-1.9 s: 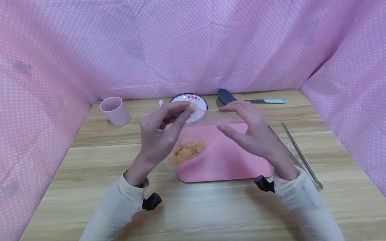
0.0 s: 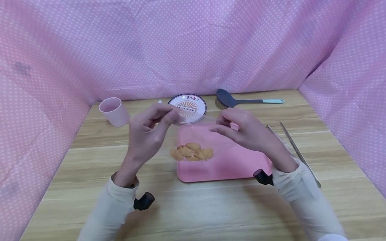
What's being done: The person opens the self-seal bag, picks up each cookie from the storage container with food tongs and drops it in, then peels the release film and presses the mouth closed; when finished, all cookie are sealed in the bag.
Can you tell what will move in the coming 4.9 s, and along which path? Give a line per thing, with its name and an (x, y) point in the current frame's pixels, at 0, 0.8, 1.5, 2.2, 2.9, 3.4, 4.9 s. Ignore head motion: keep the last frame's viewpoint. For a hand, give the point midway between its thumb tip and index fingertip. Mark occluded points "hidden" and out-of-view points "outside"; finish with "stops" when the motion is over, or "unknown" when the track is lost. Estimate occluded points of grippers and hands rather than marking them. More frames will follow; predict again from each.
clear self-seal bag of cookies: (193, 141) (195, 141) (192, 139) (189, 137) (165, 146) (151, 159) (151, 152)
left hand: (178, 116) (172, 115) (165, 113) (158, 113) (124, 127) (108, 141) (128, 126)
right hand: (214, 132) (227, 135) (227, 129) (227, 126) (201, 138) (184, 151) (173, 127)

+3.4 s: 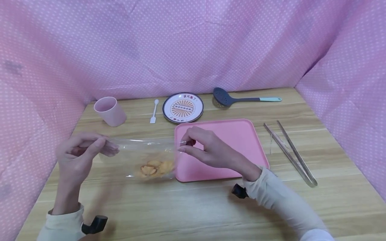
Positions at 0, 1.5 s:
clear self-seal bag of cookies: (147, 159) (147, 151)
left hand: (102, 141) (123, 126)
right hand: (180, 151) (170, 127)

